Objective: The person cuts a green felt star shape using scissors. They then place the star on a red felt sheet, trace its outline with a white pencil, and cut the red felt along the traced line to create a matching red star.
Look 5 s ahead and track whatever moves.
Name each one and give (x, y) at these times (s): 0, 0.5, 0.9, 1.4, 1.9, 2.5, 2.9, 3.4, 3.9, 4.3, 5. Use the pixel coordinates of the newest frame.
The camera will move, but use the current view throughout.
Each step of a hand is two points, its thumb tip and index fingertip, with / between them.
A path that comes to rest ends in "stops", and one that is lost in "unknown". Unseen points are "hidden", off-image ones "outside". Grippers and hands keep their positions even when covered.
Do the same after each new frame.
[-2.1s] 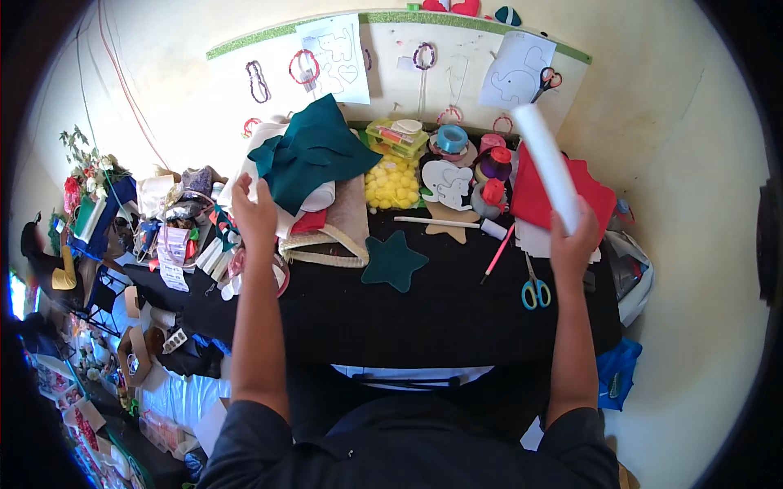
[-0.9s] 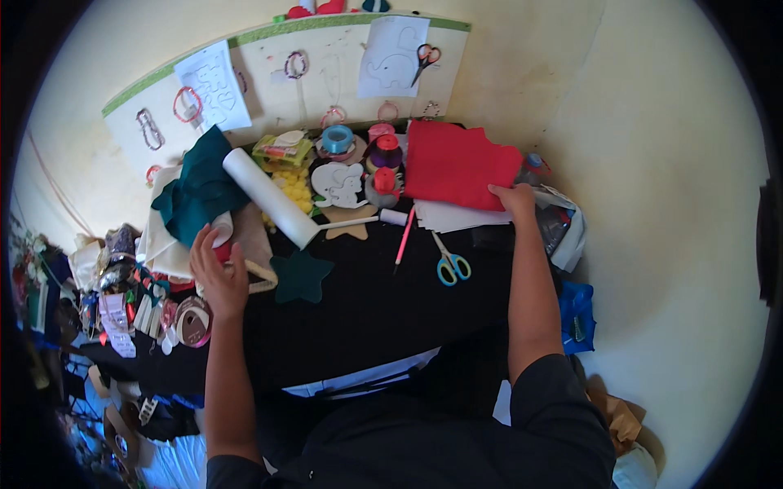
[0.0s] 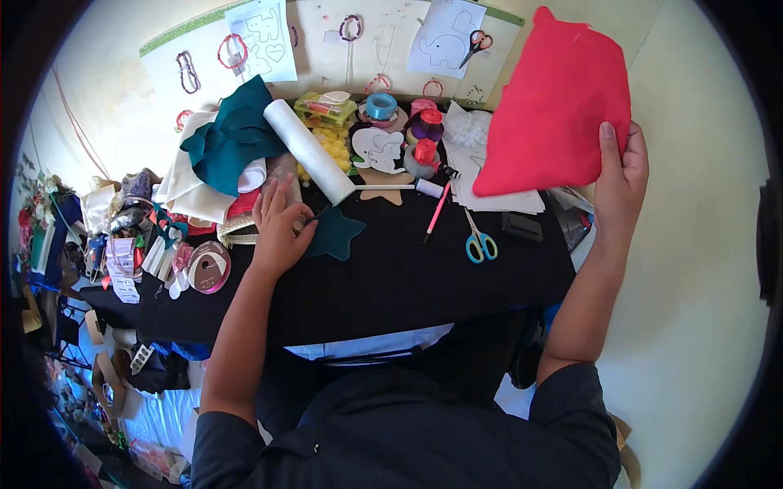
red felt sheet: (559, 110) (454, 250) (442, 239) (368, 248) (485, 214) (422, 246) (414, 247) (433, 260) (426, 255) (429, 254) (439, 253)
left hand: (311, 225)/(306, 215) (279, 214)/(269, 198) (386, 249)/(376, 220) (293, 253)/(296, 238) (504, 233)/(512, 239) (404, 275)/(397, 266) (410, 284)/(408, 274) (310, 305)/(310, 300) (304, 296)/(293, 289) (305, 281)/(284, 267) (320, 277)/(298, 267)
right hand: (608, 122)/(600, 115) (528, 221)/(520, 209) (511, 213)/(504, 204) (489, 214)/(492, 195) (489, 290)/(521, 226) (450, 288)/(465, 235) (434, 279)/(439, 246) (559, 250)/(555, 244) (546, 264)/(562, 253) (564, 274)/(569, 262) (563, 250)/(571, 241)

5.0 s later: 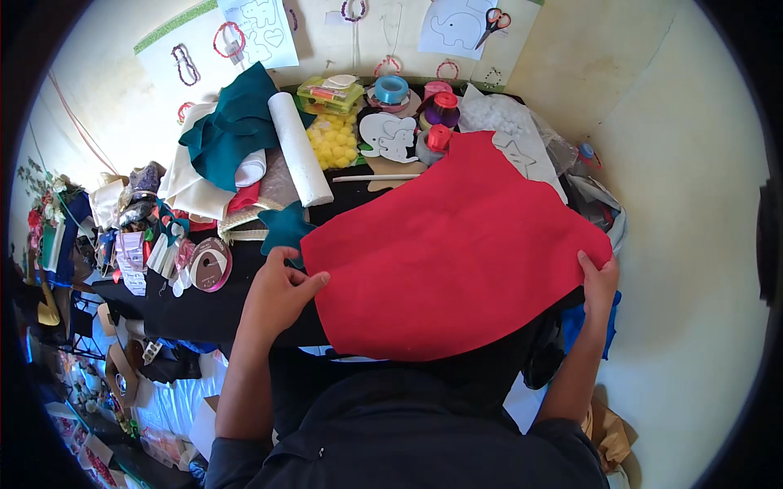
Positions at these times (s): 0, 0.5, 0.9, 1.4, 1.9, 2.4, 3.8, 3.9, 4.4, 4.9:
red felt sheet: (450, 253) (479, 239) (475, 225) (466, 220) stops
green felt star: (286, 230) (286, 230) (286, 230) (286, 230) (285, 236) (342, 291) (391, 268) (399, 256) (371, 284) (383, 288)
left hand: (323, 276)/(301, 265) (327, 263)/(320, 265) (361, 292)/(353, 297) (275, 244)/(256, 234) (274, 237)/(272, 232) (332, 283)/(336, 268) (360, 301)/(352, 299) (360, 301)/(352, 299) (355, 304)/(349, 297) (359, 299)/(350, 293)
right hand: (585, 249)/(593, 239) (622, 180)/(630, 170) (580, 172)/(604, 166) (568, 218)/(585, 208) (550, 215)/(562, 200) (382, 278)/(375, 274) (415, 257)/(423, 257) (427, 250)/(435, 249) (396, 292)/(405, 275) (412, 277)/(421, 268)

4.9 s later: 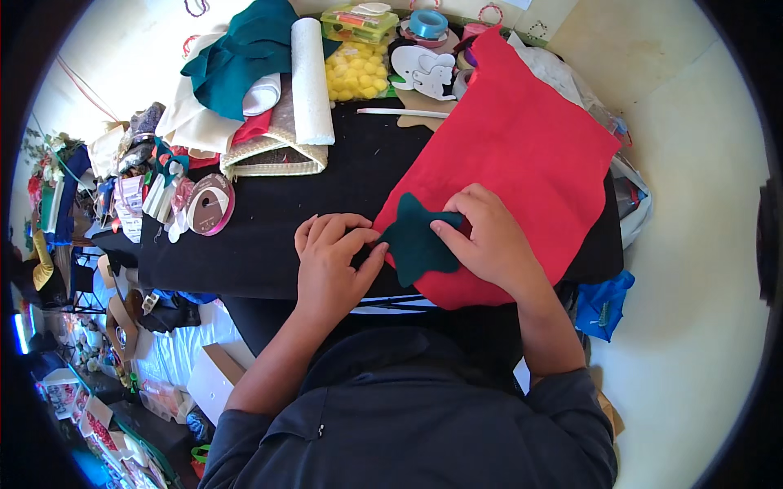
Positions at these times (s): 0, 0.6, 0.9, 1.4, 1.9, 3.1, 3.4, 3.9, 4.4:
green felt star: (418, 238) (427, 230) (431, 234) (428, 233) (427, 233) (428, 231) (431, 229) (426, 225) (419, 233)
left hand: (379, 248)/(369, 239) (372, 214)/(361, 212) (379, 232)/(359, 237) (383, 209)/(376, 221) (381, 213)/(374, 224) (383, 217)/(371, 210) (405, 239)/(393, 227) (425, 255)/(427, 245) (396, 264)/(383, 235)
right hand: (442, 227)/(451, 218) (464, 229)/(467, 229) (459, 249)/(466, 255) (452, 219)/(462, 215) (454, 213)/(460, 218) (459, 222)/(465, 221) (461, 216)/(464, 215) (471, 209)/(469, 203) (455, 216)/(462, 205)

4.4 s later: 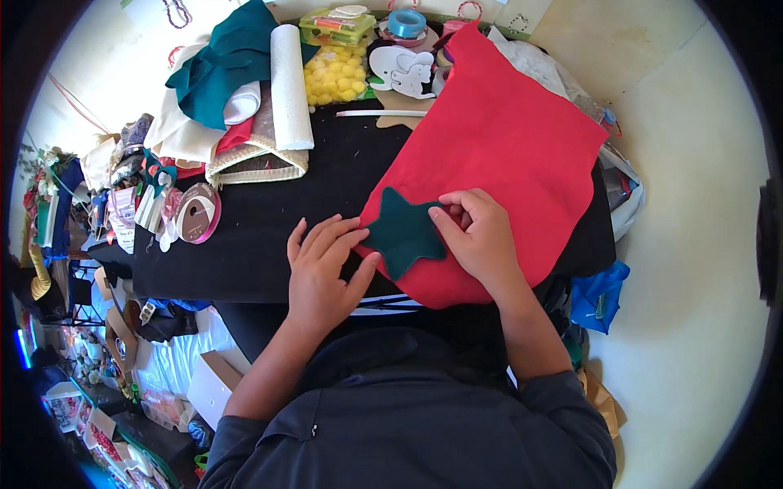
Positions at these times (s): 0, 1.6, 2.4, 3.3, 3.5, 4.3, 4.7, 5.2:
left hand: (381, 264)/(367, 236) (364, 246)/(356, 246) (386, 232)/(388, 198) (428, 255)/(401, 192) (431, 261)/(399, 191) (368, 228)/(355, 185) (434, 241)/(424, 197) (449, 251)/(427, 197)
right hand: (439, 214)/(446, 203) (441, 225)/(452, 187) (460, 204)/(464, 184) (413, 282)/(434, 205) (435, 260)/(469, 192) (416, 296)/(430, 217) (419, 295)/(430, 217) (443, 283)/(454, 211)

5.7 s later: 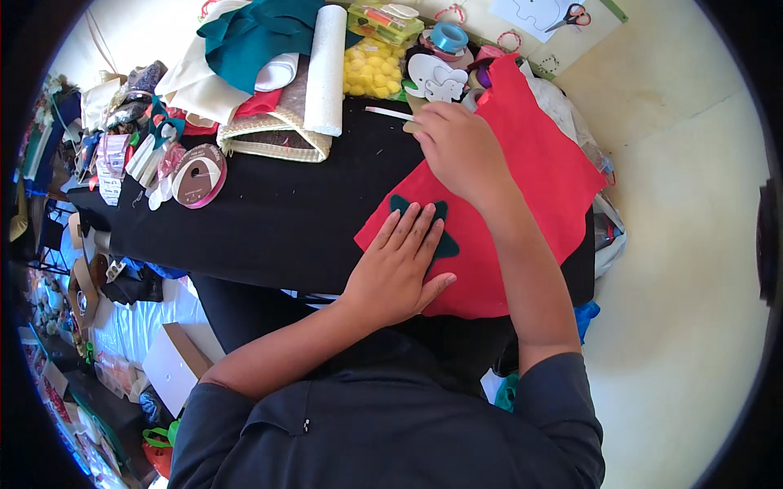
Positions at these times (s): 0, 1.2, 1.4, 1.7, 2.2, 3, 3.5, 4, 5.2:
white pencil: (407, 116) (537, 148) (505, 157) (477, 177) (463, 179) (447, 196) (446, 192) (448, 190) (448, 186)
left hand: (449, 275)/(437, 221) (424, 260)/(431, 248) (417, 253)/(423, 237) (418, 254)/(406, 214) (408, 254)/(385, 203) (405, 253)/(375, 185) (389, 244)/(374, 185) stops
right hand: (420, 136)/(422, 125) (515, 133)/(492, 132) (498, 139)/(459, 141) (427, 176)/(427, 171) (409, 193)/(408, 194) (393, 221)/(395, 215) (393, 218)/(395, 214) (394, 211)/(396, 208) (394, 205)/(398, 204)

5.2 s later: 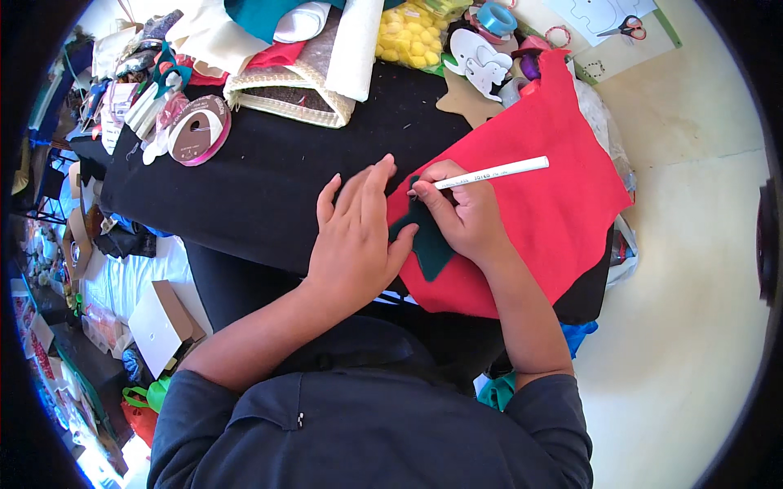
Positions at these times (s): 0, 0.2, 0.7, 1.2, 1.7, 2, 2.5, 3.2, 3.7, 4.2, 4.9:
white pencil: (478, 176) (477, 175) (481, 170) (483, 174) (481, 169) (482, 164) (488, 165) (483, 159) (486, 160) (493, 162) (492, 168)
left hand: (403, 226)/(393, 166) (407, 252)/(412, 224) (442, 291)/(421, 245) (459, 284)/(424, 219) (456, 281)/(424, 214) (454, 281)/(424, 213) (453, 280)/(426, 208) (453, 280)/(427, 205) (453, 282)/(428, 201) (452, 283)/(427, 199) (464, 285)/(420, 200)
right hand: (417, 187)/(420, 187) (416, 190)/(421, 190) (418, 185)/(423, 187) (420, 187)/(424, 189) (419, 182)/(423, 183) (419, 176)/(424, 178) (424, 172)/(428, 174) (423, 165)/(426, 168) (427, 164)/(430, 168) (433, 162)/(436, 166) (433, 166)/(435, 170)

